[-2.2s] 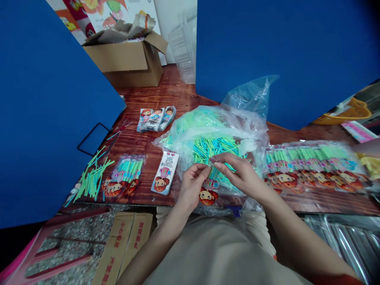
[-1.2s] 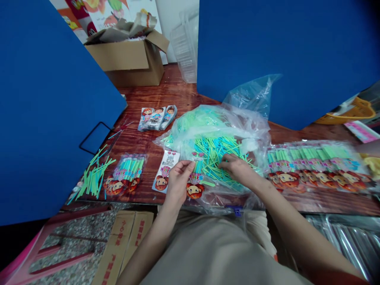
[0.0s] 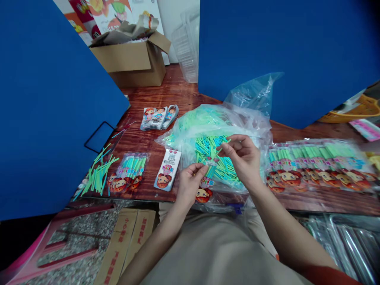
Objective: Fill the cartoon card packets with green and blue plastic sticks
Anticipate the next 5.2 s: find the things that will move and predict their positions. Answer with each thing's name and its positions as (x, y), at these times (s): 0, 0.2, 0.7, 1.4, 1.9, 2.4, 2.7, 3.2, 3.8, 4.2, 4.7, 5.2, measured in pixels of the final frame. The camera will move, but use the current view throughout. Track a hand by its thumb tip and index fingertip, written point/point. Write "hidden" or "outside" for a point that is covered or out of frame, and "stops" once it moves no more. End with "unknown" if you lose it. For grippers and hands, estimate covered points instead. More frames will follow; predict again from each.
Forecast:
cartoon card packet: (207, 181) (207, 181) (209, 181) (210, 185) (211, 183) (210, 183) (210, 182) (208, 180) (128, 177) (130, 171) stops
cartoon card packet: (167, 169) (167, 169) (167, 169) (167, 169) (167, 169) (167, 169) (167, 169) (167, 169) (167, 169) (167, 169) (166, 168) (189, 181)
few green plastic sticks: (221, 149) (235, 140) (216, 158) hidden hidden hidden hidden hidden hidden hidden hidden hidden
left hand: (209, 166)/(206, 168) (210, 166)/(206, 168) (212, 164)/(209, 167) (216, 172)/(210, 171) (220, 177)/(213, 177) (219, 178)/(211, 179) (219, 176)/(210, 179) (217, 176)/(209, 177) (130, 168)/(125, 172) (133, 168)/(124, 164) (162, 161)/(159, 155) (192, 168)/(191, 174)
right hand: (225, 145)/(230, 141) (233, 140)/(239, 137) (218, 155)/(221, 153) (217, 162)/(218, 164) (219, 166)/(221, 167) (217, 167)/(221, 170) (216, 166)/(215, 166) (215, 165)/(216, 166) (187, 166)/(187, 167) (170, 161)/(176, 155) (176, 150)/(175, 151) (197, 160)/(198, 164)

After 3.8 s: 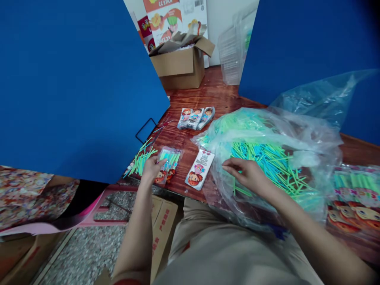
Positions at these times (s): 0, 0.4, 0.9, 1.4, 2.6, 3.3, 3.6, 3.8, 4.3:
cartoon card packet: (199, 169) (199, 169) (199, 166) (225, 183) (233, 189) (219, 179) (221, 180) (226, 180) (232, 182)
bunch of green plastic sticks: hidden hidden hidden hidden hidden hidden hidden (268, 156) (280, 150)
left hand: (168, 159)/(163, 161) (170, 159)/(163, 155) (197, 157)/(194, 152) (230, 171)/(228, 176) (240, 178)/(239, 181) (225, 167)/(221, 168) (226, 167)/(222, 170) (232, 167)/(228, 170) (239, 173)/(237, 177)
right hand: (223, 168)/(222, 169) (203, 160)/(209, 154) (212, 150)/(210, 151) (239, 163)/(238, 168) (262, 169)/(256, 168) (254, 165)/(253, 167) (264, 156)/(266, 158) (261, 156)/(262, 161) (281, 145)/(272, 152)

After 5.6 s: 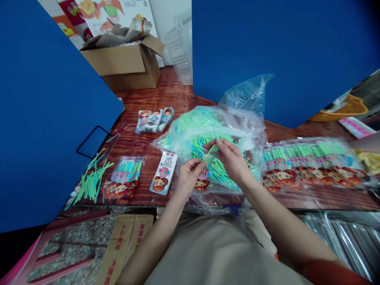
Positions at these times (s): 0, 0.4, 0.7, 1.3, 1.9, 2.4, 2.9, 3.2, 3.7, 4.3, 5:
cartoon card packet: (202, 174) (196, 173) (195, 172) (201, 172) (205, 176) (206, 175) (206, 178) (206, 180) (207, 180) (189, 172) (191, 175)
bunch of green plastic sticks: (210, 154) (197, 161) hidden hidden hidden hidden hidden hidden hidden hidden hidden
few green plastic sticks: hidden hidden hidden (239, 135) (215, 150) (209, 162) hidden hidden hidden hidden hidden
left hand: (207, 163)/(205, 163) (198, 164)/(194, 163) (196, 163)/(193, 162) (203, 165)/(200, 166) (210, 168)/(207, 168) (209, 165)/(206, 166) (211, 166)/(209, 169) (213, 167)/(210, 170) (212, 168)/(210, 169) (190, 161)/(190, 163) (194, 163)/(190, 165)
right hand: (217, 142)/(209, 146) (220, 156)/(218, 161) (213, 166)/(216, 166) (233, 139)/(236, 139) (213, 152)/(225, 129) (220, 148)/(210, 146) (219, 154)/(216, 160) (216, 157)/(217, 166) (213, 161)/(215, 170) (217, 158)/(216, 158) (215, 152)/(218, 143)

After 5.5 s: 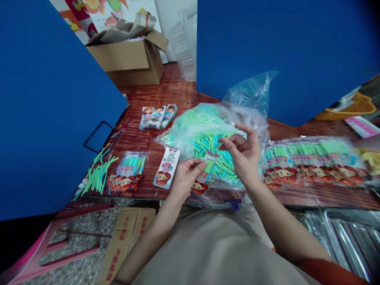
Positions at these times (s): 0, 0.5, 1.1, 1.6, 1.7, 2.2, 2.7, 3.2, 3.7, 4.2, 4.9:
cartoon card packet: (204, 174) (205, 175) (207, 177) (211, 179) (211, 180) (212, 177) (211, 176) (210, 172) (155, 176) (144, 176) (145, 175)
few green plastic sticks: (224, 141) (224, 143) (214, 163) hidden hidden hidden hidden hidden hidden hidden hidden
left hand: (208, 163)/(205, 164) (208, 162)/(207, 165) (212, 163)/(210, 164) (217, 164)/(214, 164) (218, 164)/(215, 165) (223, 176)/(216, 174) (221, 173)/(214, 174) (217, 170)/(210, 172) (159, 175)/(157, 179) (147, 173)/(144, 173) (162, 159)/(156, 152)
right hand: (223, 141)/(235, 130) (223, 144)/(236, 134) (217, 155)/(215, 157) (217, 161)/(220, 162) (218, 160)/(220, 164) (218, 159)/(222, 162) (218, 158)/(219, 162) (214, 157)/(216, 146) (185, 164)/(185, 159) (170, 161)/(173, 152) (170, 149)/(170, 151)

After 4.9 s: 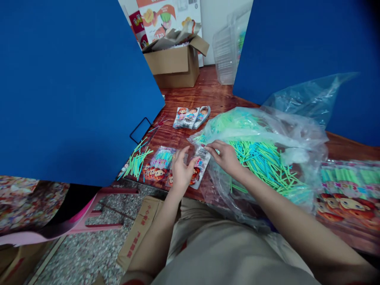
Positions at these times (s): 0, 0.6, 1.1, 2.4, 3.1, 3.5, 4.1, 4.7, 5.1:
cartoon card packet: (198, 166) (198, 166) (210, 171) (227, 180) (228, 183) (228, 183) (234, 185) (241, 188) (241, 187)
left hand: (197, 157)/(191, 149) (194, 151)/(195, 151) (215, 162)/(212, 163) (229, 168)/(228, 170) (231, 170)/(231, 173) (230, 170)/(230, 173) (238, 170)/(236, 173) (247, 171)/(243, 174) (246, 171)/(243, 172)
right hand: (206, 148)/(204, 150) (211, 148)/(208, 142) (219, 151)/(219, 156) (257, 167)/(262, 168) (255, 167)/(255, 165) (258, 168)/(261, 170) (272, 149)/(269, 157) (270, 154)/(261, 156) (272, 148)/(265, 152)

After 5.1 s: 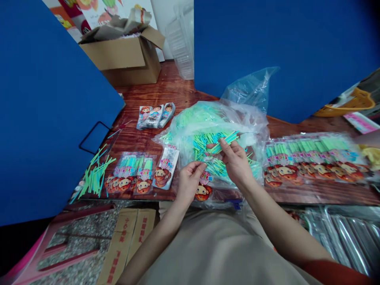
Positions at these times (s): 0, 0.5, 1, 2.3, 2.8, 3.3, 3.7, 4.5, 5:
cartoon card packet: (205, 180) (205, 177) (204, 177) (206, 173) (204, 172) (202, 171) (203, 170) (205, 172) (202, 167)
bunch of green and blue plastic sticks: (223, 143) (214, 148) (206, 163) (207, 161) (205, 160) (202, 161) (203, 160) (205, 161) (202, 157)
left hand: (206, 164)/(205, 166) (205, 163)/(204, 164) (204, 161)/(205, 163) (213, 169)/(208, 167) (210, 167)/(205, 167) (208, 168)/(203, 170) (208, 167)/(204, 172) (210, 172)/(204, 173) (207, 166)/(201, 168)
right hand: (221, 140)/(219, 144) (208, 149)/(209, 150) (210, 148)/(205, 149) (210, 153)/(211, 156) (208, 161)/(207, 145) (204, 164)/(202, 149) (204, 163)/(204, 147) (203, 155)/(205, 149) (206, 159)/(208, 143)

